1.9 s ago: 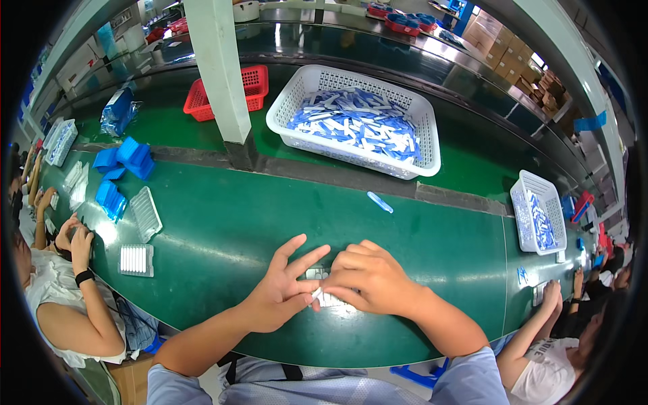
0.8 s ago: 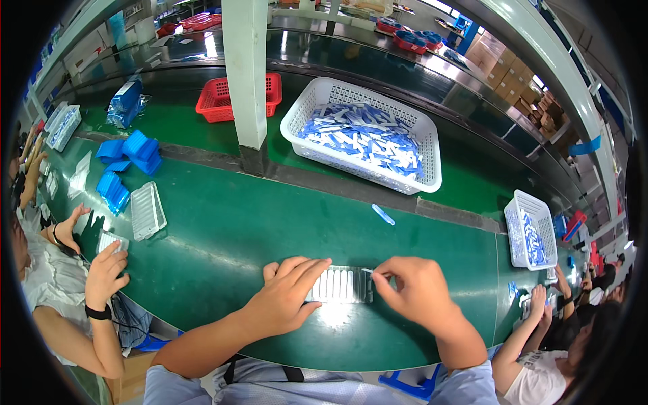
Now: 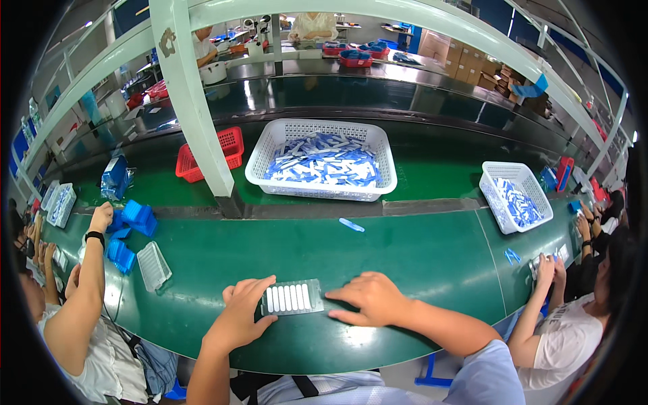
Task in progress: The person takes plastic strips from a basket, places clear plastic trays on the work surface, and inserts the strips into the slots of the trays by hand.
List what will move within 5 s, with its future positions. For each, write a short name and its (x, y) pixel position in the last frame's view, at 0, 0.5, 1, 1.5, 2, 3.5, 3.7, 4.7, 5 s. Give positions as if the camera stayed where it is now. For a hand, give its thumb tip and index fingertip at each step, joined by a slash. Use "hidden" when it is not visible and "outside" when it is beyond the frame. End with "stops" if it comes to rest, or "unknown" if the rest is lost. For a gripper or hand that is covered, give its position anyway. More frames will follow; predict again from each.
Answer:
bunch of blue and white plastic strips: hidden hidden hidden hidden hidden hidden hidden (264, 154) (293, 152)
left hand: (276, 322)/(274, 279) (304, 172)/(311, 153) (338, 191)/(339, 146) (271, 196)/(271, 174) (283, 186)/(284, 163) (277, 184)/(267, 176) (279, 190)/(277, 175) (267, 159)/(270, 156) (304, 160)/(294, 160)
right hand: (334, 312)/(332, 294) (323, 294)/(326, 292) (323, 292)/(326, 292) (326, 290)/(328, 290) stops

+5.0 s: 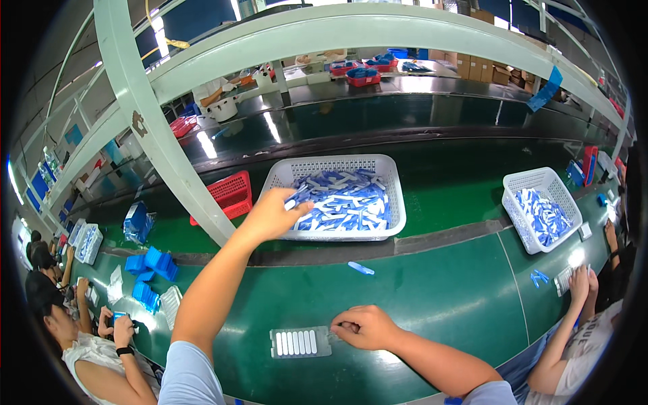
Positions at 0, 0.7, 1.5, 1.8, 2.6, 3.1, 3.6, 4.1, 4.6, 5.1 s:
clear plastic slotted tray: (301, 342) (301, 342) (301, 342) (301, 342) (301, 342) (301, 342) (301, 341) (284, 343) stops
bunch of blue and white plastic strips: (297, 199) (328, 345) (299, 360) (303, 365) (290, 362) (299, 367) (283, 386) (289, 374) (280, 369) (260, 371)
left hand: (308, 206)/(299, 207) (351, 356)/(353, 351) (328, 367)/(332, 371) (324, 352)/(325, 354) (314, 352)/(312, 351) (323, 361)/(324, 356) (297, 393)/(302, 399) (308, 381)/(314, 384) (294, 370)/(312, 367) (282, 373)/(284, 375)
right hand: (337, 329)/(338, 327) (340, 359)/(317, 327) (328, 391)/(304, 354) (321, 396)/(295, 347) (304, 396)/(278, 352) (310, 387)/(282, 352) (334, 359)/(313, 320) (302, 363)/(292, 344) (309, 337)/(309, 339) (314, 337)/(314, 337)

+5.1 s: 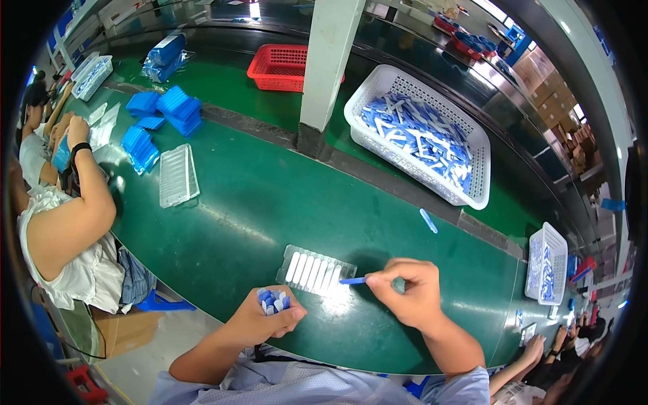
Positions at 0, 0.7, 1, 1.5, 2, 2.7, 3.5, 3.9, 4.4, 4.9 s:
clear plastic slotted tray: (316, 272) (316, 272) (316, 272) (313, 274) (194, 255) (185, 250) stops
clear plastic slotted tray: (178, 176) (178, 176) (178, 176) (178, 176) (178, 176) (202, 165) (341, 240) (351, 254) (422, 302) (450, 297)
bunch of blue and white plastic strips: (273, 302) (304, 331) (225, 280) (144, 199) (135, 245) hidden hidden hidden (283, 273) (344, 294)
blue and white plastic strip: (354, 280) (340, 282) (340, 282) hidden hidden hidden hidden hidden hidden hidden
left hand: (304, 312)/(302, 314) (326, 334)/(328, 323) (326, 336)/(340, 311) (161, 193)/(152, 189) (145, 231)/(141, 224) unknown
right hand: (369, 283)/(370, 282) (318, 356)/(314, 324) (293, 371)/(268, 321) (328, 306)/(335, 250) (206, 284)/(198, 231) (212, 192)/(216, 138) (354, 266)/(365, 205) (368, 280)/(384, 215) (420, 323)/(435, 281) (349, 342)/(370, 282)

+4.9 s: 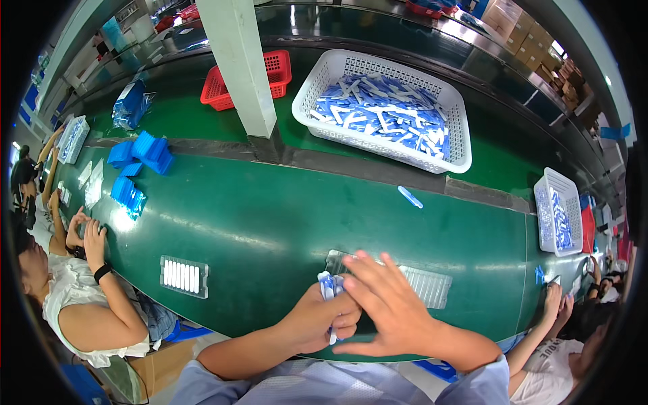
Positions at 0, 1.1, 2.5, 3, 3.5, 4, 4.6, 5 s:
clear plastic slotted tray: (346, 266) (346, 266) (346, 266) (346, 266) (346, 266) (365, 280) (381, 284) (381, 284)
bunch of blue and white plastic strips: (330, 292) (323, 296) (315, 312) (310, 300) (306, 290) (313, 286) (331, 288) (321, 267)
blue and white plastic strip: hidden hidden hidden hidden hidden hidden (400, 254) (363, 269)
left hand: (356, 290)/(358, 291) (356, 311)/(358, 292) (340, 298)/(346, 297) (348, 306)/(352, 302) (324, 296)/(335, 274) (331, 292)/(342, 276) (356, 297)/(361, 277) (342, 275)/(346, 253)
right hand: (345, 339)/(347, 277) (324, 330)/(324, 282) (329, 325)/(306, 284) (326, 330)/(307, 298) (343, 319)/(341, 259) (376, 305)/(370, 268) (405, 255)/(403, 250) (365, 277)/(358, 262)

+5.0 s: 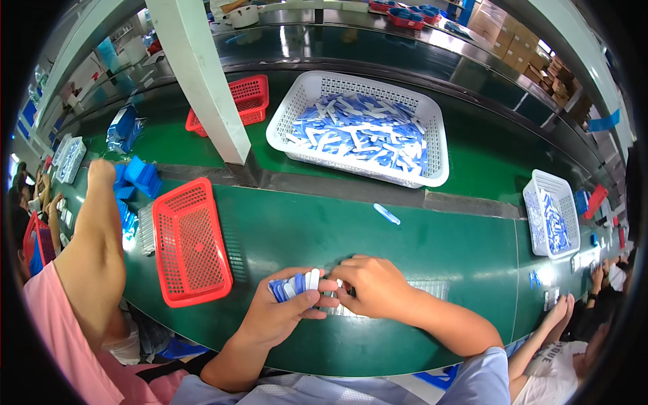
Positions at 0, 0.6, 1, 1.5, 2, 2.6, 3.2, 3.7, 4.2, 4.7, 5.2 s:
bunch of blue and white plastic strips: (295, 286) (298, 283) (309, 290) (315, 292) (303, 280) (304, 280) (305, 281) (301, 284) (305, 288) (289, 274) (306, 285)
left hand: (315, 292)/(320, 271) (318, 290)/(321, 269) (327, 294)/(338, 281) (334, 291)/(339, 286) (317, 279)/(322, 275) (318, 281)/(322, 275) (320, 283)/(324, 275) (320, 287)/(325, 272) (321, 291)/(327, 277) (300, 270)/(307, 258) (319, 280)/(331, 272)
right hand: (342, 294)/(334, 280) (345, 276)/(341, 256) (365, 283)/(360, 277) (353, 280)/(349, 260) (348, 309)/(356, 302) (354, 299)/(352, 280) (343, 287)/(352, 255) (360, 284)/(357, 285) (343, 290)/(340, 273) (368, 299)/(371, 298) (367, 313)/(361, 293)

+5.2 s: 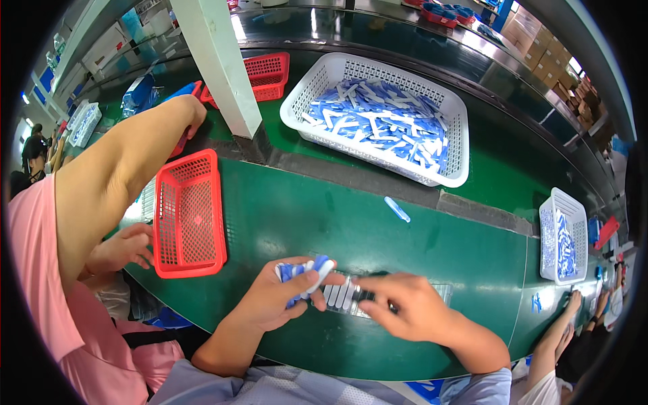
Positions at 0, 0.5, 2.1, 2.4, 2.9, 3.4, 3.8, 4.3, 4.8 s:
bunch of blue and white plastic strips: (303, 273) (319, 289) (313, 272) (320, 290) (316, 278) (323, 296) (331, 296) (331, 294) (326, 291)
blue and white plastic strip: hidden hidden hidden (352, 281) (366, 304) hidden hidden hidden hidden
blue and white plastic strip: hidden hidden hidden hidden hidden (380, 272) (358, 304) (358, 297) (379, 289)
left hand: (317, 270)/(331, 263) (335, 286)/(345, 289) (325, 273)/(335, 262) (339, 292)/(350, 282) (329, 279)/(340, 269) (345, 303)/(358, 292) (346, 300)/(356, 296) (347, 300)/(356, 297) (341, 295)/(349, 292)
right hand: (361, 312)/(358, 290) (365, 287)/(357, 281) (364, 289)/(365, 263) (368, 276)/(367, 268) (374, 323)/(376, 308) (395, 265)/(390, 265) (375, 286)/(372, 288) (376, 279)/(377, 281) (385, 290)/(385, 283)

